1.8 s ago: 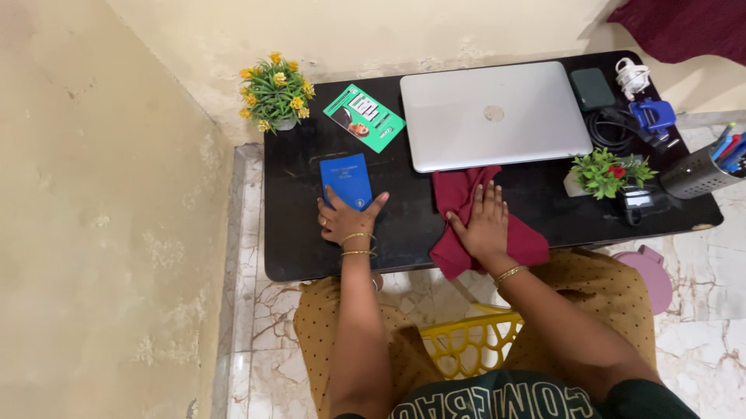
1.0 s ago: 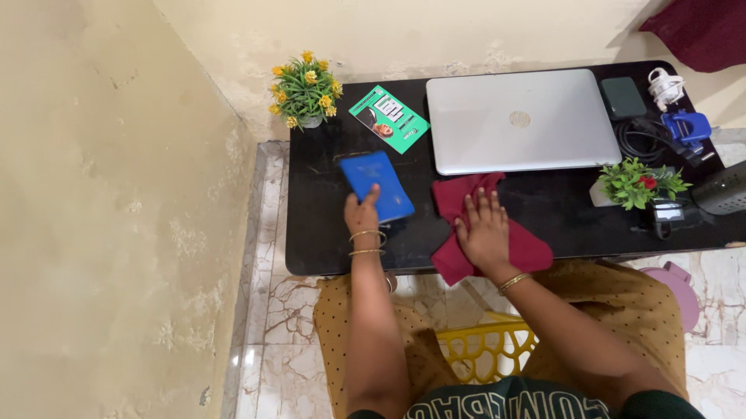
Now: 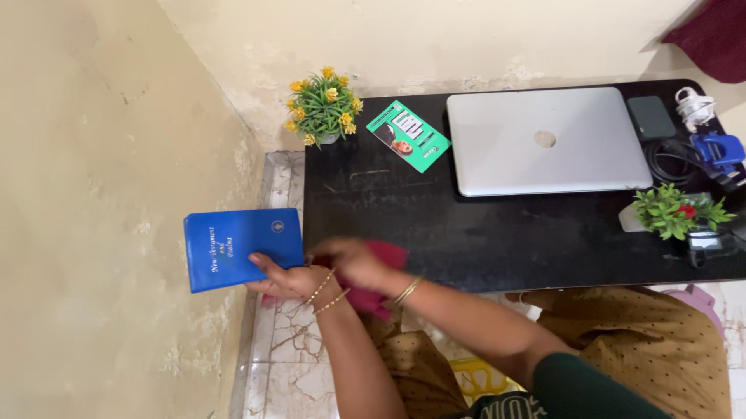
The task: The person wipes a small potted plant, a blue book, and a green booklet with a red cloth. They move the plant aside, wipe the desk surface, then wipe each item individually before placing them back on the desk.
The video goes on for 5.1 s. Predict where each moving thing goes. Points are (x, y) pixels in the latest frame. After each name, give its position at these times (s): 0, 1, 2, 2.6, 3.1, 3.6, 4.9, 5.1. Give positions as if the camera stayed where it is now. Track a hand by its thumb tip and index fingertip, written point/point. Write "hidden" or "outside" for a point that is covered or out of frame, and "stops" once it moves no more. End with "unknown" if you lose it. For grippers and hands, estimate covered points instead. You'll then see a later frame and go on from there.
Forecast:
small blue book: (244, 248) (282, 237) (332, 211) (347, 208) (349, 205) (302, 220) (271, 235) (251, 237)
green booklet: (408, 135) (408, 135) (377, 204) (362, 203) (359, 203) (334, 213) (302, 220) (289, 220)
red cloth: (361, 277) (371, 267) (416, 250) (410, 256) (414, 234) (411, 182) (358, 220) (306, 314)
left hand: (252, 256)/(246, 253) (291, 247)/(277, 245) (321, 213)/(329, 209) (327, 215)/(340, 214) (329, 211)/(341, 203) (295, 231)/(307, 212) (265, 253)/(270, 230) (253, 260)/(259, 229)
right hand: (332, 264)/(313, 257) (334, 273)/(316, 261) (380, 233)/(380, 206) (385, 229)/(397, 195) (396, 198)/(395, 184) (395, 174)/(427, 149) (333, 219)/(328, 199) (320, 252)/(313, 238)

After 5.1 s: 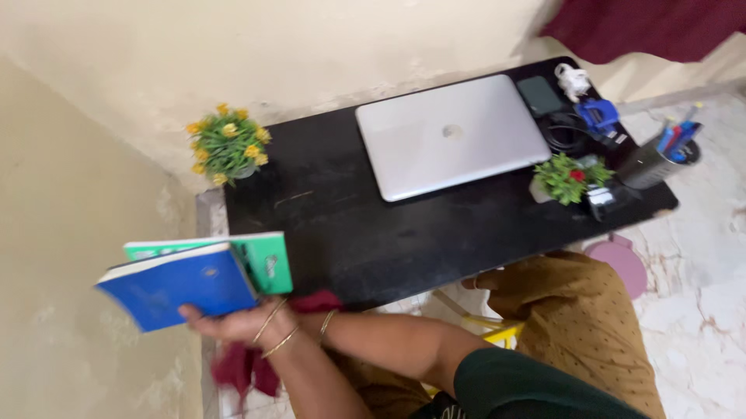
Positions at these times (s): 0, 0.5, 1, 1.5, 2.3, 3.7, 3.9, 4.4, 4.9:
small blue book: (181, 287) (244, 255) (333, 240) (342, 250) (346, 240) (404, 242) (406, 252) (383, 244) (406, 246)
green booklet: (217, 262) (280, 243) (361, 248) (370, 265) (366, 267) (352, 264) stops
red cloth: (266, 349) (390, 257) (533, 257) (489, 257) (473, 253) (422, 261) (423, 246) (420, 253) (470, 258)
left hand: (186, 311)/(190, 277) (240, 278)/(247, 241) (325, 249)/(327, 245) (335, 256)/(340, 254) (345, 253)/(332, 253) (388, 268)/(381, 250) (393, 267)/(388, 251) (374, 265)/(370, 250) (386, 263)/(386, 249)
right hand: (268, 282)/(259, 270) (376, 265)/(357, 255) (546, 232)/(545, 233) (487, 251)/(486, 246) (467, 227)/(471, 209) (423, 292)/(409, 275) (425, 276)/(416, 253) (422, 289)/(409, 269) (467, 231)/(463, 217)

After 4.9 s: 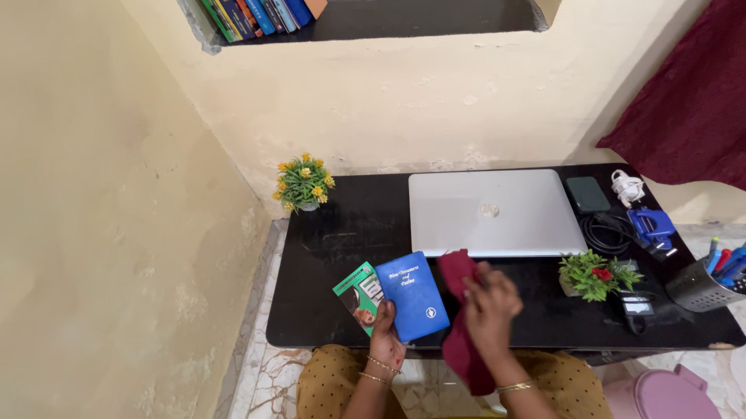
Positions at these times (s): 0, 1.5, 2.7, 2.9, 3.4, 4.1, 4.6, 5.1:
small blue book: (413, 296) (406, 337) (391, 316) (385, 314) (394, 314) (393, 300) (410, 302) (399, 298)
red cloth: (465, 320) (440, 325) (415, 300) (411, 303) (417, 298) (448, 295) (402, 319) (387, 317)
left hand: (390, 305)/(395, 293) (394, 322)/(410, 313) (376, 310)/(390, 295) (370, 308)/(383, 293) (379, 307)/(384, 295) (390, 304)/(391, 293) (380, 303)/(402, 297) (368, 304)/(393, 294)
right hand: (468, 294)/(466, 279) (461, 315)/(465, 289) (423, 335)/(419, 303) (426, 354)/(414, 303) (428, 336)/(427, 323) (447, 301)/(456, 276) (419, 335)/(407, 304) (402, 331)/(389, 303)

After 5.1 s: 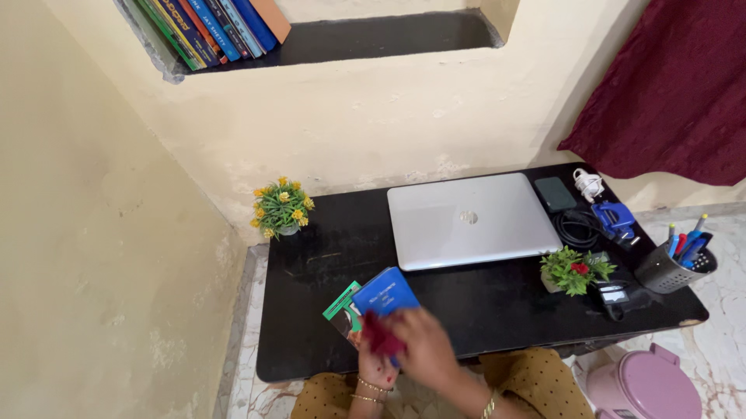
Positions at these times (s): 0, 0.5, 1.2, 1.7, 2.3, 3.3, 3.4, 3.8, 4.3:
small blue book: (390, 312) (395, 310) (394, 313) (406, 331) (420, 337) (448, 267) (439, 267) (456, 267) (450, 264)
red cloth: (382, 334) (382, 334) (404, 301) (445, 296) (468, 334) (471, 334) (468, 331) (466, 314) (459, 312)
left hand: (360, 322)/(384, 309) (365, 322)/(385, 308) (366, 315)/(393, 298) (379, 322)/(398, 314) (445, 331)/(424, 308) (442, 284)/(444, 280) (431, 281)/(434, 276) (448, 286)/(441, 278) (444, 282)/(440, 275)
right hand: (399, 346)/(383, 319) (389, 349)/(378, 318) (414, 315)/(397, 288) (453, 314)/(440, 287) (468, 314)/(453, 301) (468, 307)/(458, 297) (463, 309)/(457, 299) (475, 327)/(470, 302) (467, 326)/(459, 302)

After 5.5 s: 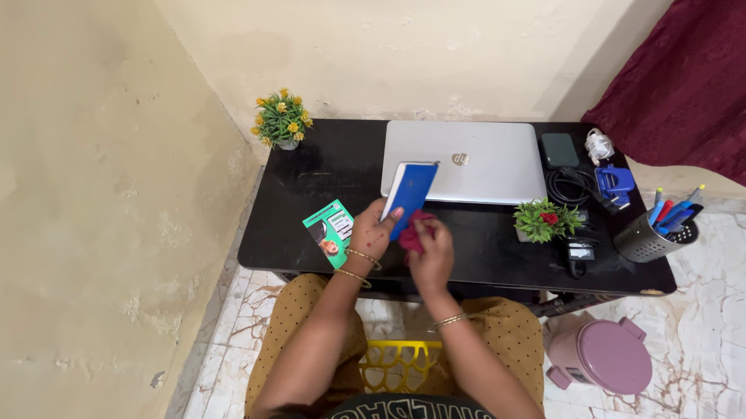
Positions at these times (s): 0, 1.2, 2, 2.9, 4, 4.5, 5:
small blue book: (409, 199) (429, 212) (419, 214) (409, 217) (366, 217) (375, 229) (373, 223)
red cloth: (415, 232) (429, 252) (441, 242) (432, 240) (366, 246) (383, 205) (370, 228)
left hand: (401, 210)/(398, 203) (427, 218)/(420, 207) (408, 216)/(410, 215) (372, 219)/(378, 226) (349, 246)/(349, 203) (358, 255)/(363, 209) (353, 251)/(359, 208)
right hand: (417, 248)/(416, 222) (445, 223)/(431, 220) (441, 222)/(440, 216) (418, 233)/(425, 218) (368, 271)/(348, 241) (382, 226)/(372, 197) (367, 248)/(356, 222)

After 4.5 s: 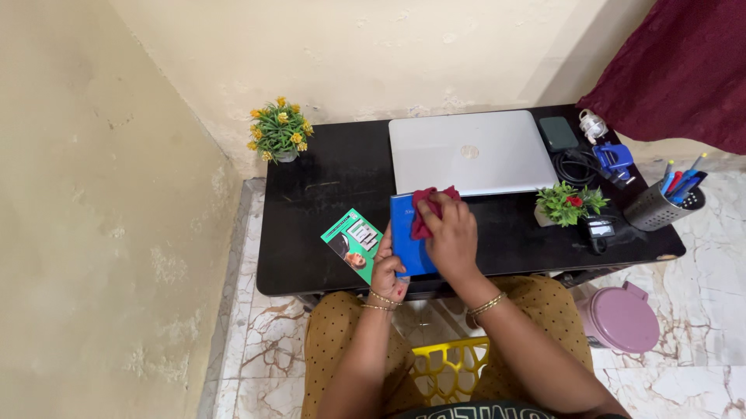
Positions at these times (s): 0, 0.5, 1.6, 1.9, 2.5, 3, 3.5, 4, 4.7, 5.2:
small blue book: (416, 235) (411, 229) (400, 223) (405, 229) (403, 229) (402, 227) (403, 229) (406, 229) (407, 234) (416, 233)
red cloth: (431, 211) (418, 236) (412, 247) (413, 206) (409, 217) (410, 243) (418, 254) (415, 242) (452, 246) (455, 246)
left hand: (404, 265)/(399, 216) (396, 262)/(392, 215) (380, 249)/(379, 214) (387, 249)/(389, 215) (383, 252)/(385, 216) (382, 250)/(384, 215) (381, 251)/(385, 217) (385, 250)/(388, 215) (382, 241)/(387, 219) (413, 236)/(411, 232)
right hand: (432, 233)/(420, 204) (416, 257)/(403, 232) (402, 266)/(388, 243) (412, 229)/(399, 202) (413, 235)/(400, 207) (411, 265)/(397, 238) (407, 273)/(393, 246) (402, 262)/(389, 237) (454, 223)/(445, 221) (443, 224)/(441, 218)

